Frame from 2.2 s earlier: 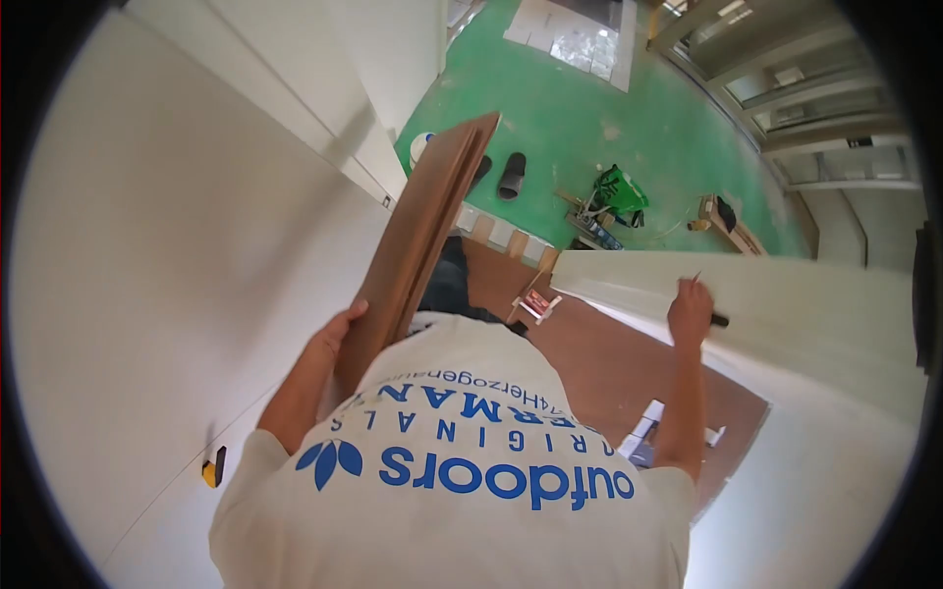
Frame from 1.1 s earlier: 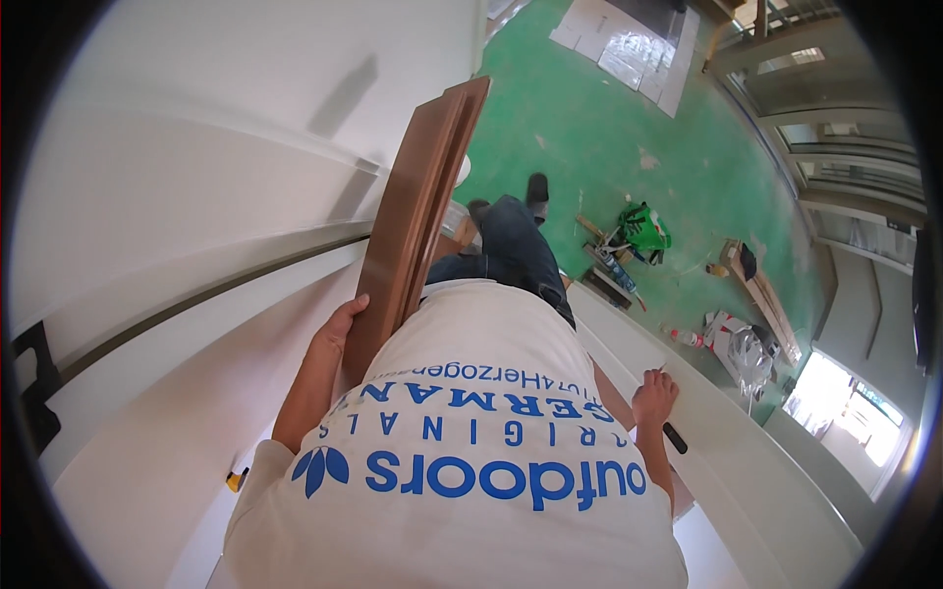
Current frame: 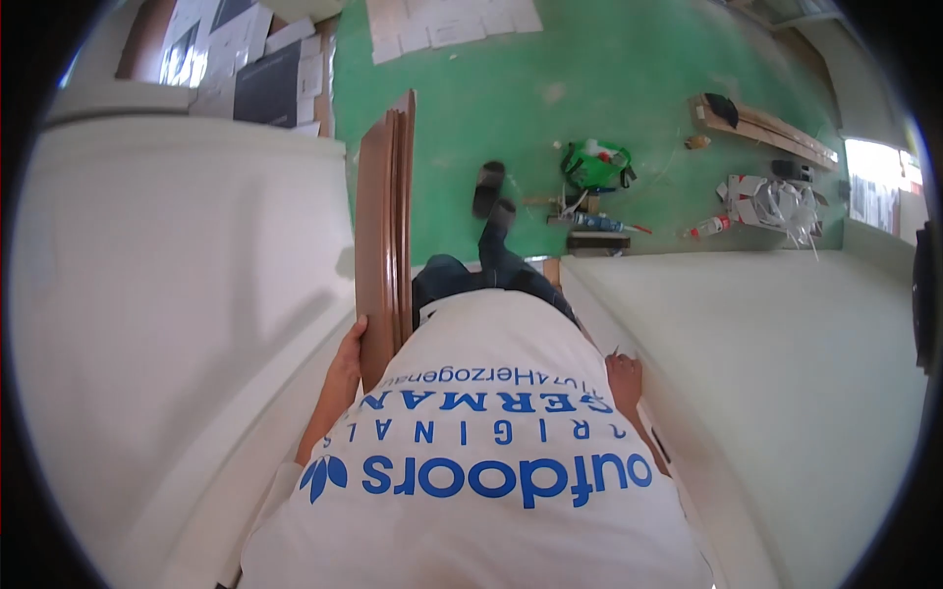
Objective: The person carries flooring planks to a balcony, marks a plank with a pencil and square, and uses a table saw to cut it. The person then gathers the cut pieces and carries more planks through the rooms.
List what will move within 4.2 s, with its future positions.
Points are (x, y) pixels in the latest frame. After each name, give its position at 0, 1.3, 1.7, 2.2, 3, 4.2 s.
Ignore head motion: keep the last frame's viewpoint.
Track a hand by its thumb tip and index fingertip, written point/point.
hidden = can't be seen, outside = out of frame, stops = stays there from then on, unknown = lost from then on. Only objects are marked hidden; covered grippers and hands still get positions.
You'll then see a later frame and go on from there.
stack of brown flooring planks: (385, 243) outside outside (824, 24) hidden (902, 171)
left hand: (364, 318)/(384, 321) outside outside unknown
right hand: (607, 370)/(608, 361) (695, 133)/(693, 141) (793, 88)/(794, 92) (787, 102)/(783, 106) (846, 139)/(843, 142) (890, 215)/(887, 215)

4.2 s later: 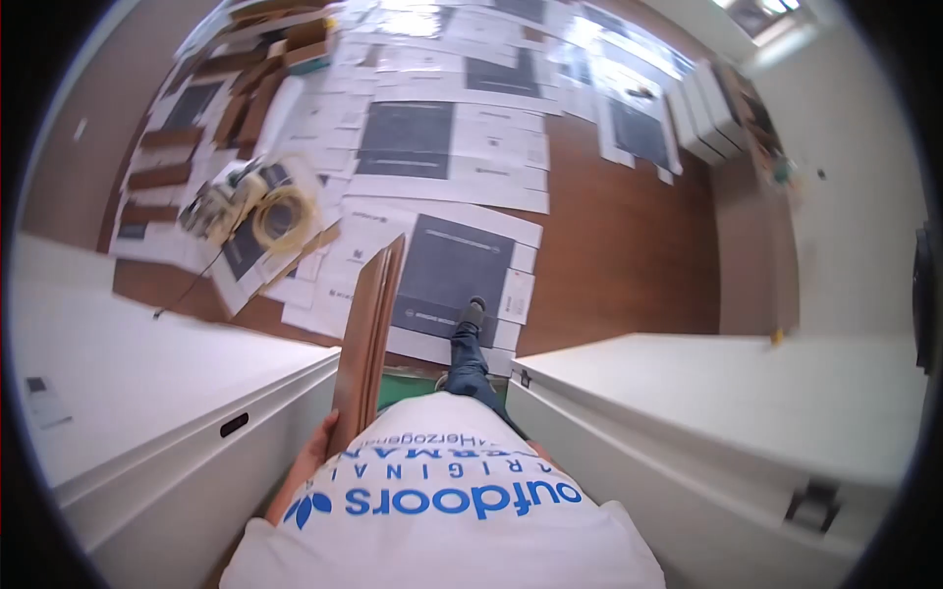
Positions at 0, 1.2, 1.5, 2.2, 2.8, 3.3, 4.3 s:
stack of brown flooring planks: (367, 346) outside outside outside outside outside outside
left hand: (342, 404)/(361, 409) outside outside outside outside outside outside
right hand: (528, 442)/(529, 435) (578, 39)/(576, 41) outside outside outside outside outside

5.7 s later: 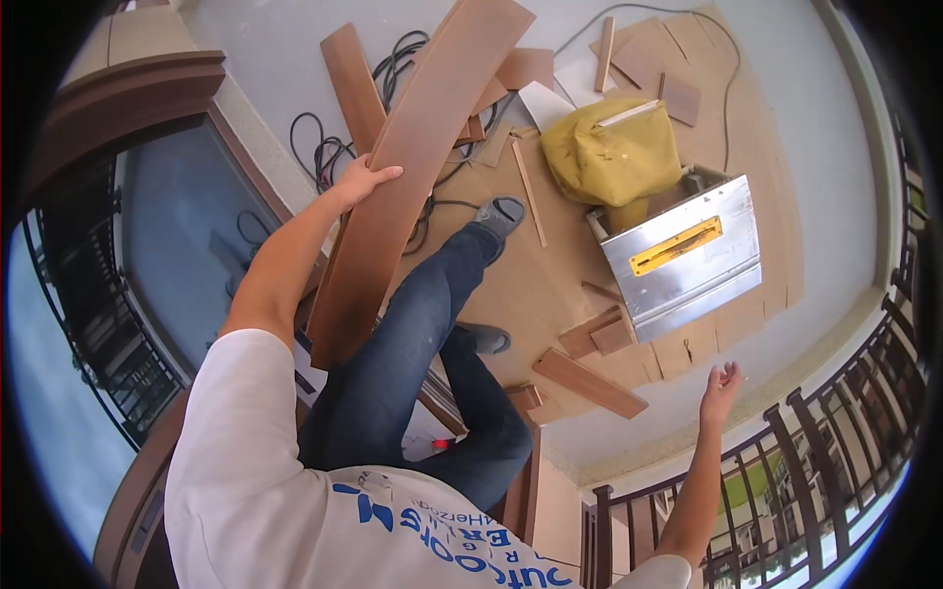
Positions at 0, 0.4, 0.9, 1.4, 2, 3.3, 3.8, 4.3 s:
stack of brown flooring planks: (408, 162) (431, 142) (420, 144) (420, 143) (443, 92) stops
long brown flooring plank: hidden hidden hidden hidden (360, 120) (558, 409) (676, 301) (690, 167)
red pencil: (735, 378) (761, 331) (782, 282) (794, 240) (597, 379) (601, 412) (672, 380) (738, 343)
left hand: (393, 175)/(386, 166) (418, 159)/(415, 153) (407, 166)/(376, 149) (434, 199)/(399, 164) (368, 175)/(336, 148) (558, 487)/(604, 300) (627, 183)/(639, 166) (669, 138)/(673, 129)
right hand: (709, 377)/(726, 369) (797, 240)/(798, 243) (769, 217)/(756, 222) (787, 221)/(790, 222) (591, 368)/(599, 363) (567, 407)/(580, 401) (676, 419)/(687, 404) (736, 312)/(738, 306)

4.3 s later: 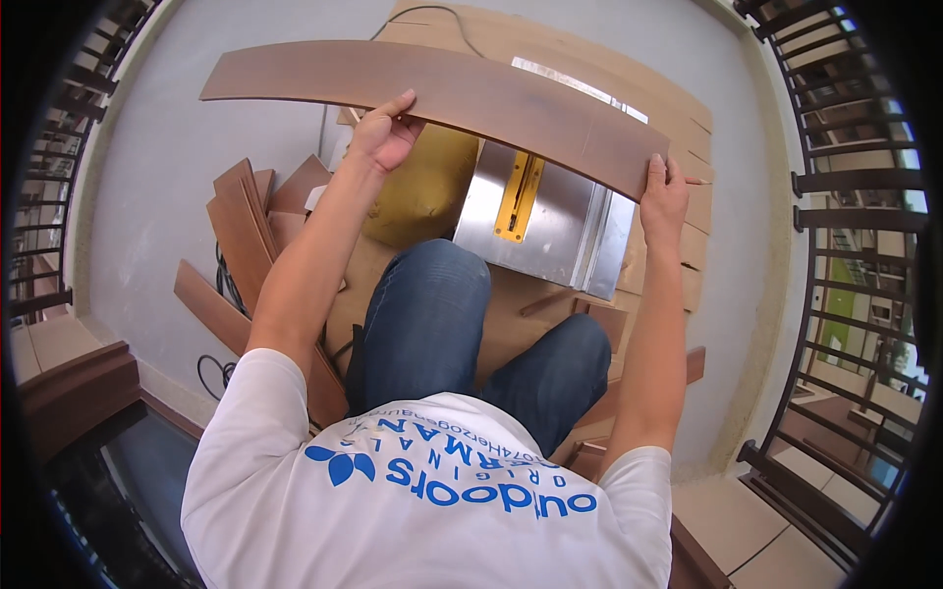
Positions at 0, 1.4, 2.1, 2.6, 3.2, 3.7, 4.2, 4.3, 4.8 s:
long brown flooring plank: (449, 91) (429, 80) (432, 85) (431, 89) (426, 89) (425, 96) (423, 100) stops
red pencil: (695, 183) (633, 124) (634, 127) (634, 129) (634, 131) (633, 136) (633, 142) (632, 143) (632, 151)
left hand: (409, 93)/(409, 85) (480, 103)/(477, 98) (477, 105)/(474, 101) (476, 107)/(473, 104) (477, 110)/(475, 105) (476, 114)/(474, 110) (475, 118)/(472, 115) (473, 120)/(472, 114) (470, 129)/(469, 123)
right hand: (656, 157)/(655, 155) (608, 128)/(613, 122) (606, 129)/(612, 122) (606, 131)/(611, 125) (607, 133)/(612, 126) (606, 136)/(612, 130) (606, 142)/(612, 134) (605, 143)/(611, 137) (603, 151)/(610, 144)

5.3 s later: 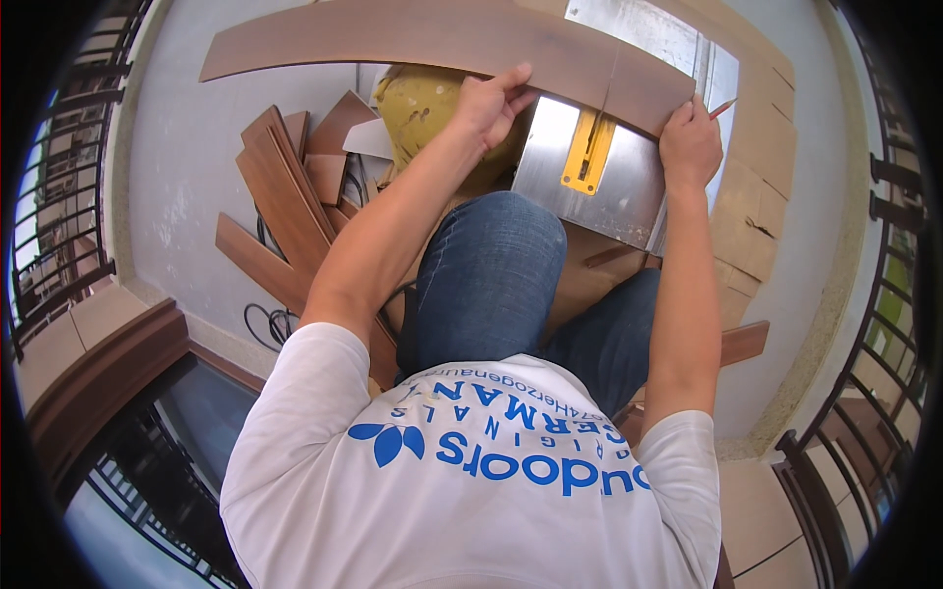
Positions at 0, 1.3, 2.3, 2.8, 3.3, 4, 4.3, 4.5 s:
long brown flooring plank: (464, 37) (445, 61) (438, 70) (440, 72) (440, 73) (443, 74) (440, 74) (418, 75)
red pencil: (721, 109) (716, 137) (714, 150) (713, 151) (714, 153) (712, 154) (713, 153) (714, 167)
left hand: (525, 66)/(521, 59) (516, 95)/(514, 87) (513, 109)/(510, 99) (512, 111)/(509, 101) (512, 114)/(509, 103) stops
right hand: (687, 104)/(694, 96) (680, 131)/(691, 122) (678, 142)/(688, 131) (677, 144)/(689, 133) (678, 146)/(687, 135) (676, 147)/(686, 135) (677, 148)/(687, 136) (680, 164)/(689, 150)

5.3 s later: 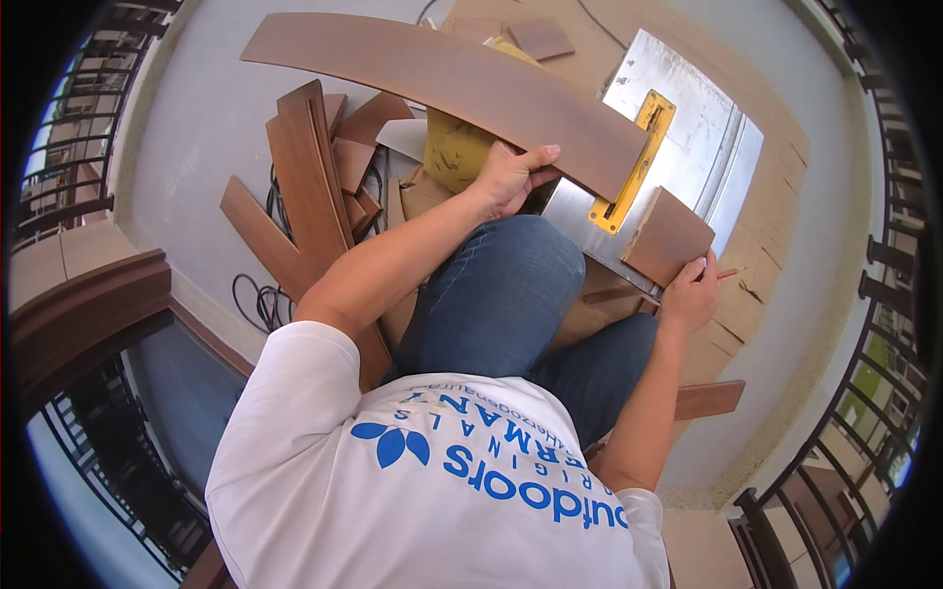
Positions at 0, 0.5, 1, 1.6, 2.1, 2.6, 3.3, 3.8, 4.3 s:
long brown flooring plank: (464, 81) (369, 21) (366, 35) (378, 48) stops
long brown flooring plank: hidden hidden hidden hidden hidden hidden hidden (262, 269) (254, 87)
short brown plank piece: (667, 239) (674, 248) (679, 258) (678, 271) (655, 457) (595, 461) hidden hidden hidden
red pencil: (726, 274) (729, 282) (730, 285) (735, 303) (669, 493) (706, 440) (755, 339) (729, 396) (729, 379)
left hand: (555, 149)/(551, 132) (402, 42)/(414, 37) (389, 76)/(400, 71) (371, 114)/(367, 100) (358, 161)/(358, 139) (317, 197)/(315, 175) (363, 254)/(311, 242) (245, 200)/(198, 179) unknown
right hand: (701, 259)/(707, 248) (705, 257)/(714, 256) (701, 260)/(716, 263) (698, 282)/(706, 290) (667, 462)/(664, 464) (613, 474)/(608, 474) (743, 333)/(761, 329) (721, 387)/(740, 383) (718, 374)/(740, 367)

